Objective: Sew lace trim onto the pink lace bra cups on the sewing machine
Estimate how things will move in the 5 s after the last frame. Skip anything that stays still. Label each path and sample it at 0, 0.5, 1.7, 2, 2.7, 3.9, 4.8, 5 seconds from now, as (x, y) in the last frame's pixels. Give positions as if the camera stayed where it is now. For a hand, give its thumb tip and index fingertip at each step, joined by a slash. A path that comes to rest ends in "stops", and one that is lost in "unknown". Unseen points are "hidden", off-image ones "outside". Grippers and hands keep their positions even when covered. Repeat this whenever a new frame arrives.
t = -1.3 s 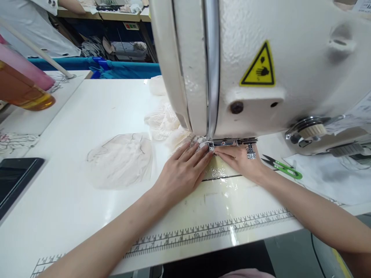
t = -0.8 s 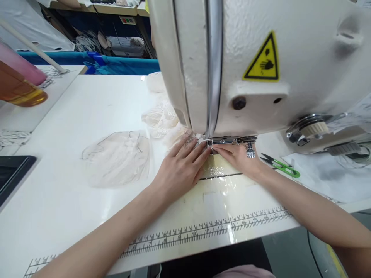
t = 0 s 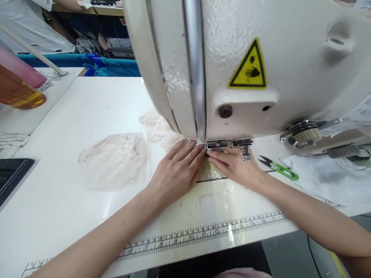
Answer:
green thread snips: (281, 169) (281, 169) (268, 173) (265, 174) (249, 193) (176, 211) (189, 193) (179, 201)
pink lace bra cup: (181, 142) (179, 141) (202, 149) (199, 164) (202, 168) (192, 169) (194, 173) (191, 170)
left hand: (200, 166)/(209, 152) (200, 164)/(205, 149) (173, 149)/(176, 145) (165, 185)/(153, 195) (154, 220)/(160, 207) (153, 203)/(152, 202) (153, 207)/(156, 201) (149, 210)/(152, 208)
right hand: (212, 159)/(208, 153) (210, 160)/(205, 151) (271, 169)/(258, 156) (282, 180)/(263, 163) (255, 195)/(240, 176) (164, 210)/(163, 197) (178, 188)/(175, 183) (176, 199)/(164, 193)

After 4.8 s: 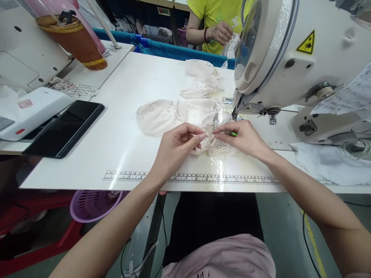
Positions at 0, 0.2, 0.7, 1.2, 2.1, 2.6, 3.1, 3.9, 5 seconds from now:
green thread snips: (230, 133) (221, 138) (223, 137) (228, 127) (207, 138) (256, 152) (279, 139) stops
pink lace bra cup: (216, 141) (213, 139) (215, 140) (219, 140) (205, 136) (213, 138) (213, 138) (219, 137) (206, 122)
left hand: (208, 135)/(204, 137) (205, 136)/(202, 139) (209, 140)/(206, 142) (209, 140)/(206, 139) (203, 132)/(198, 131) (134, 201)/(125, 204) (138, 226)/(147, 225) (202, 131)/(207, 134) (193, 123)/(192, 118)
right hand: (216, 135)/(212, 134) (212, 145)/(202, 140) (205, 143)/(208, 143) (207, 134)/(214, 134) (209, 140)/(214, 137) (251, 153)/(246, 143) (276, 139)/(276, 131) (249, 148)/(240, 141) (221, 119)/(223, 116)

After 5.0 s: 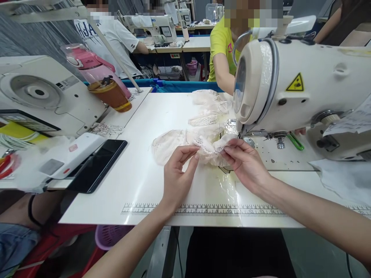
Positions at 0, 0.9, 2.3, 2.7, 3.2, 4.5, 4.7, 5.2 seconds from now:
pink lace bra cup: (213, 149) (210, 146) (206, 136) (206, 126) (205, 122) (212, 124) stops
pink lace bra cup: (168, 145) (168, 145) (168, 145) (168, 145) (168, 145) (164, 158) (164, 157) (167, 155)
left hand: (200, 155)/(199, 150) (198, 153)/(196, 147) (193, 134)/(198, 128) (195, 114)/(194, 118) (188, 112)/(195, 111) (171, 158)/(170, 161) (172, 157)/(170, 156) (160, 141)/(160, 141)
right hand: (226, 148)/(229, 144) (223, 149)/(227, 135) (219, 147)/(222, 134) (214, 140)/(221, 119) (213, 137)/(219, 115) (235, 194)/(220, 183) (241, 205)/(224, 196) (257, 217)/(237, 213)

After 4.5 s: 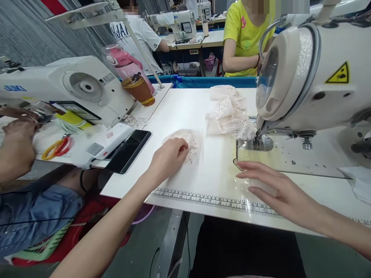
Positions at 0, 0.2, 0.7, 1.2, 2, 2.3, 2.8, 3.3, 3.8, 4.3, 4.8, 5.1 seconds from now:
pink lace bra cup: (184, 148) (184, 147) (187, 146) (215, 156) (261, 174) (258, 168) (258, 168) (260, 167) (263, 158) (262, 152) (259, 149) (255, 146)
left hand: (189, 149)/(188, 152) (191, 149)/(189, 148) (181, 133)/(181, 133) unknown
right hand: (252, 189)/(237, 177) (257, 201)/(240, 190) (273, 215)/(253, 208) (295, 202)/(276, 196) (278, 151)/(263, 147) (276, 152)/(259, 144) (275, 153)/(257, 144) (275, 152)/(259, 143) (279, 153)/(269, 159) (278, 164)/(267, 160) (271, 162)/(267, 159) (269, 162)/(266, 163)

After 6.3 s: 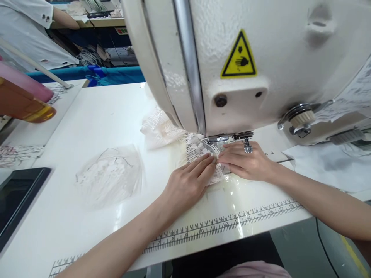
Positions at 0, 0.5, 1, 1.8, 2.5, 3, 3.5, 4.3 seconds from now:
pink lace bra cup: (203, 157) (196, 156) (194, 154) (193, 151) (190, 150) (191, 149) (189, 150) (191, 147)
left hand: (210, 174)/(218, 165) (201, 173)/(205, 171) (196, 169)/(204, 163) (207, 168)/(212, 153) (206, 165)/(210, 161) (197, 165)/(205, 159) (194, 166)/(205, 157) (195, 165)/(206, 151)
right hand: (223, 161)/(219, 161) (216, 167)/(211, 172) (216, 161)/(210, 166) (224, 153)/(216, 155) (224, 152)/(213, 155) (214, 160)/(206, 163) (213, 161)/(206, 163) (211, 164)/(206, 169)

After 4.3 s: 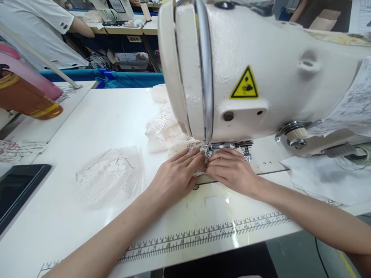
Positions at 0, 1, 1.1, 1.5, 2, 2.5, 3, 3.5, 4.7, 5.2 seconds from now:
left hand: (195, 169)/(207, 157) (207, 173)/(213, 157) (207, 172)/(212, 157) (208, 172)/(216, 159) (201, 174)/(209, 162) (198, 171)/(207, 158) (203, 170)/(209, 157) (207, 170)/(209, 156) (207, 171)/(210, 157) (209, 168)/(209, 154)
right hand: (211, 169)/(206, 174) (221, 161)/(217, 162) (221, 160)/(217, 160) (223, 157)/(218, 158) (219, 162)/(210, 164) (217, 163)/(209, 166) (220, 161)/(210, 165) (224, 157)/(213, 160) (214, 168)/(210, 160) (213, 166)/(210, 153)

